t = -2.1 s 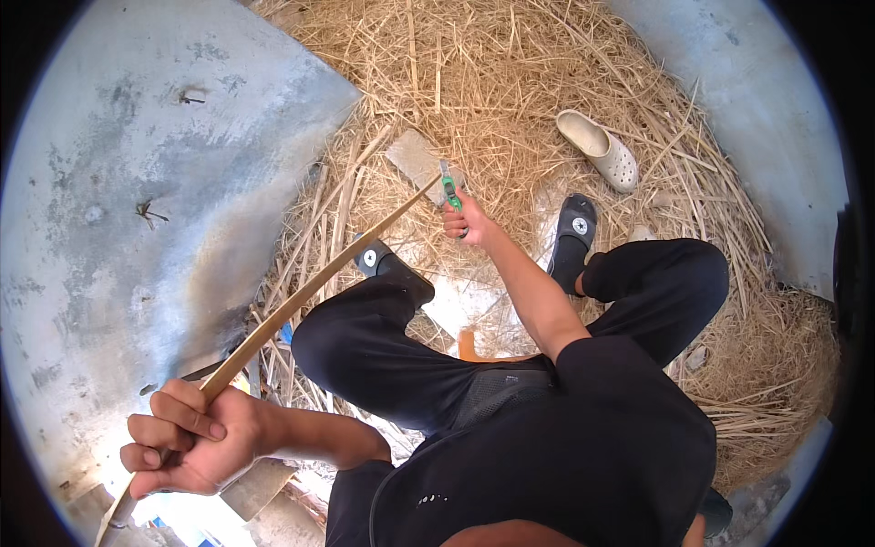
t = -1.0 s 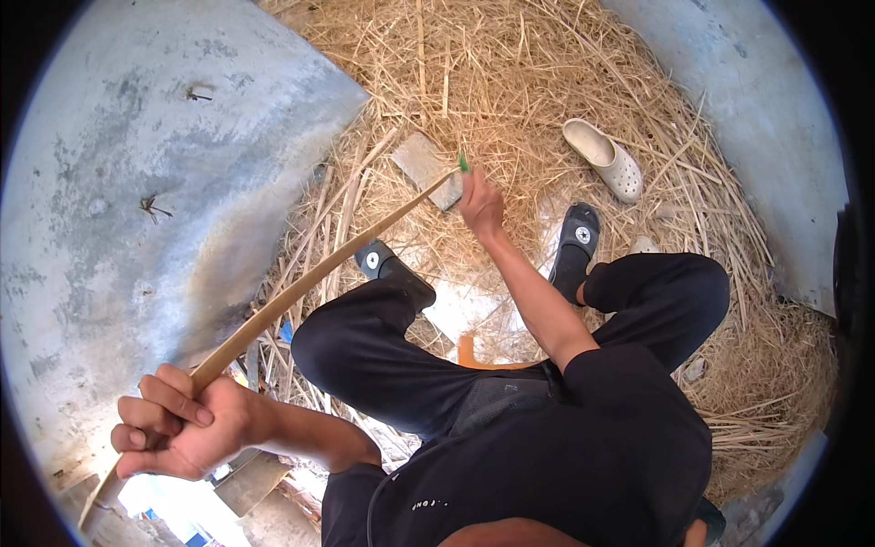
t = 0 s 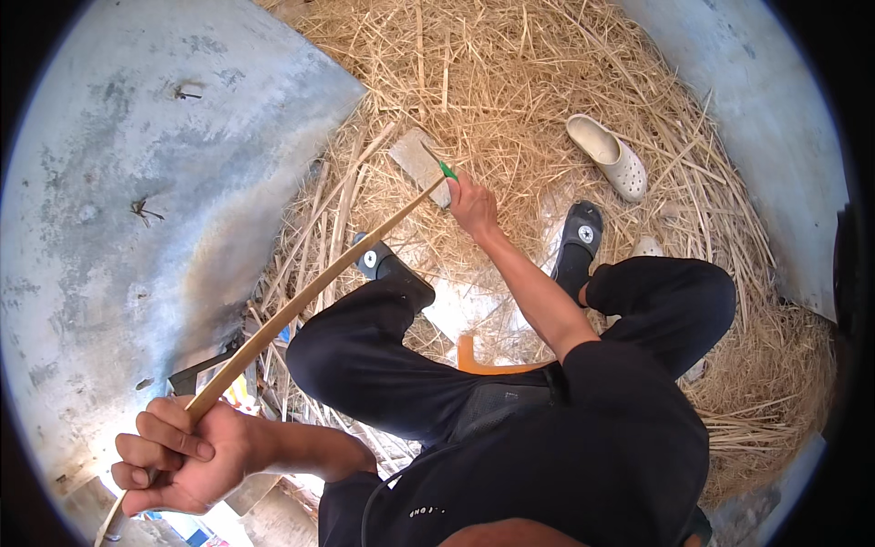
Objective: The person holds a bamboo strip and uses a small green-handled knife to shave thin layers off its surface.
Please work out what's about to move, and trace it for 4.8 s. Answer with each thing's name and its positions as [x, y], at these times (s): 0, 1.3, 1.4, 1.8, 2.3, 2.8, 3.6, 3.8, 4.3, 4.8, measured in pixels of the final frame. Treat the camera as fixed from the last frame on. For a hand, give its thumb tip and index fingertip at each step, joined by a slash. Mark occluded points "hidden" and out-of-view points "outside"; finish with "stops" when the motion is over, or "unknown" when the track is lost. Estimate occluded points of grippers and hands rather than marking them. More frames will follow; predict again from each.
long bamboo strip: [267, 332] [279, 295] [278, 303] [284, 314] [274, 321] [186, 378] [455, 112] [369, 201] [219, 404] [268, 410]
small green-handled knife: [448, 172] [475, 198] [463, 198] [469, 209] [465, 215] [538, 153] [480, 104] [438, 130] [460, 272] [423, 264]
left hand: [127, 512]/[157, 477] [76, 446]/[95, 423] [80, 460]/[97, 437] [89, 472]/[104, 451] [91, 490]/[102, 452] [115, 509]/[133, 443] [426, 335]/[422, 297] [280, 334]/[261, 270] [165, 460]/[205, 416] [210, 531]/[240, 457]
right hand: [459, 182]/[468, 190] [476, 209]/[482, 218] [468, 209]/[472, 216] [468, 219]/[472, 224] [468, 220]/[476, 228] [532, 162]/[526, 183] [442, 114]/[422, 131] [416, 133]/[399, 153] [464, 268]/[464, 292] [435, 279]/[451, 289]

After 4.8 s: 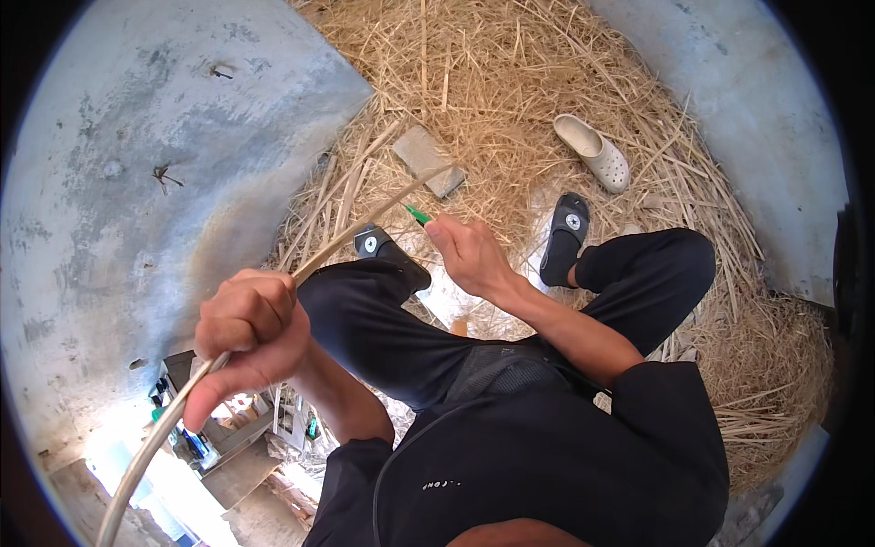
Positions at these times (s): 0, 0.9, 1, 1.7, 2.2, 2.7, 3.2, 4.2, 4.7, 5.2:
long bamboo strip: [280, 290] [269, 303] [272, 297] [259, 306] [273, 300] [287, 288] [293, 295] [284, 291] stops
small green-handled knife: [421, 217] [416, 196] [419, 190] [439, 198] [494, 231] [429, 209] [485, 222] [450, 196] [462, 198] [404, 216]
left hand: [189, 425]/[242, 341] [185, 412]/[230, 342] [185, 411]/[231, 341] [179, 412]/[227, 336] [180, 433]/[234, 347] [183, 434]/[230, 350] [187, 437]/[238, 357] [180, 429]/[225, 358] [188, 439]/[232, 368] [182, 437]/[226, 364]
right hand: [431, 228]/[445, 243] [425, 204]/[441, 214] [435, 201]/[448, 210] [449, 207]/[446, 202] [485, 233]/[493, 237] [441, 219]/[449, 228] [487, 226]/[492, 234] [456, 202]/[467, 209] [466, 204]/[474, 218] [418, 226]/[434, 241]

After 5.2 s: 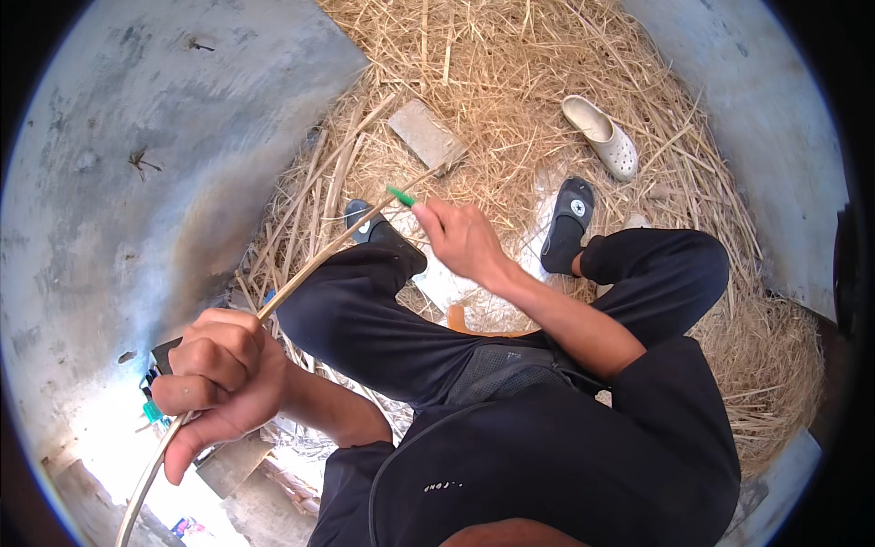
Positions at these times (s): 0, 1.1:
long bamboo strip: [273, 304] [270, 333]
small green-handled knife: [405, 198] [411, 226]
right hand: [421, 210]/[438, 227] [422, 237]/[436, 246]

